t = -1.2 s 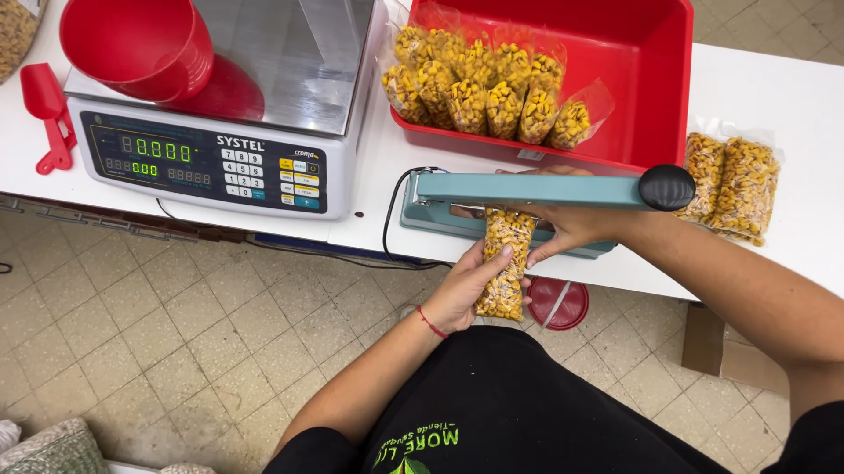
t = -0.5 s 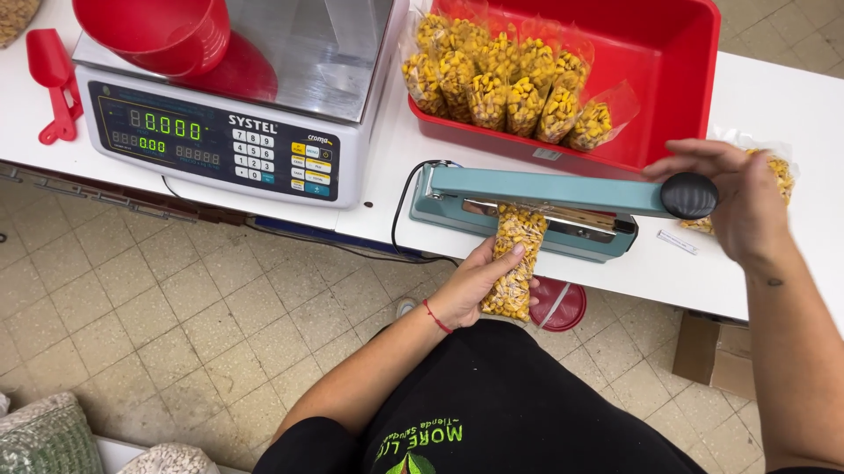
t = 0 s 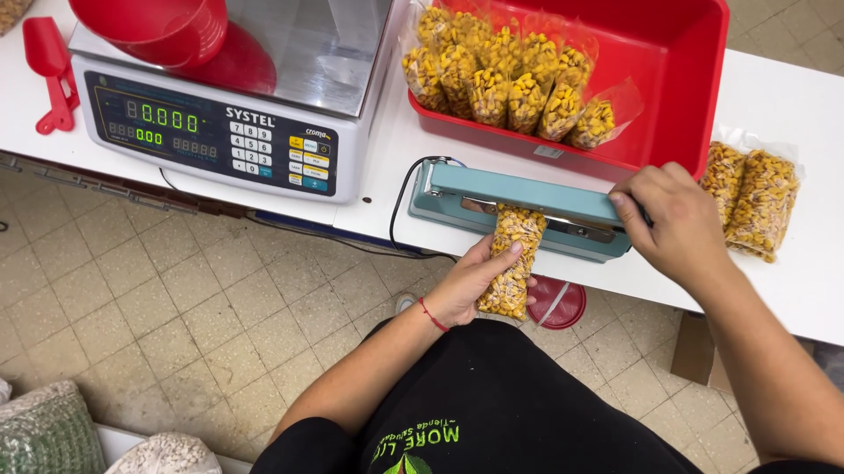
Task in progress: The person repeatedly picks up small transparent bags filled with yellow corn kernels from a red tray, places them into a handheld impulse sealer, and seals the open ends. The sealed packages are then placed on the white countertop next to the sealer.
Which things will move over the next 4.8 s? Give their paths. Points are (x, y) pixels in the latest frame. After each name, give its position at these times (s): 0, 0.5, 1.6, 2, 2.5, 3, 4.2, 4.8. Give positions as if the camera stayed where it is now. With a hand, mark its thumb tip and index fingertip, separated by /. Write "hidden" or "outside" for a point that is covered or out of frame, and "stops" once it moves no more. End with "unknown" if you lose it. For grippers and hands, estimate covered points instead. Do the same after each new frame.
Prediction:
teal impulse sealer lever with black knob: (543, 198) (539, 199) (540, 199) (540, 199) (552, 194) (561, 192) stops
right hand: (616, 195)/(621, 199) (610, 198)/(614, 206) (612, 197)/(614, 204) (611, 197)/(614, 205) (626, 185)/(637, 185) (566, 253)/(560, 211) (579, 264)/(545, 211) (500, 204)/(501, 171)

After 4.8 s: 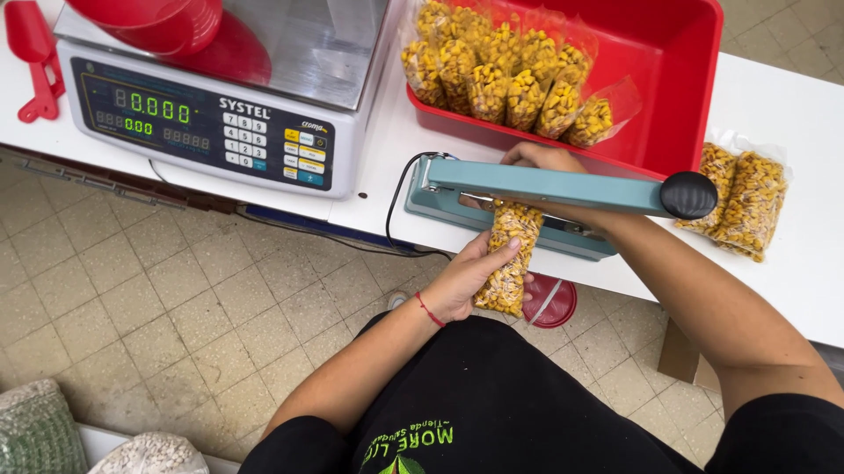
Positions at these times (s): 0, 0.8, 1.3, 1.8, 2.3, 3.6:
clear bag of yellow corn kernels: (508, 258) (507, 256) (507, 256) (509, 261) (651, 297) outside
left hand: (518, 244)/(521, 237) (518, 240)/(522, 238) (518, 239)/(521, 236) (522, 249)/(528, 240) (656, 296)/(656, 263) (620, 117)/(611, 108)
right hand: (500, 198)/(501, 165) (548, 197)/(542, 187) (558, 190)/(550, 188) (587, 192)/(565, 180) (624, 318)/(694, 276) (793, 223)/(798, 202)

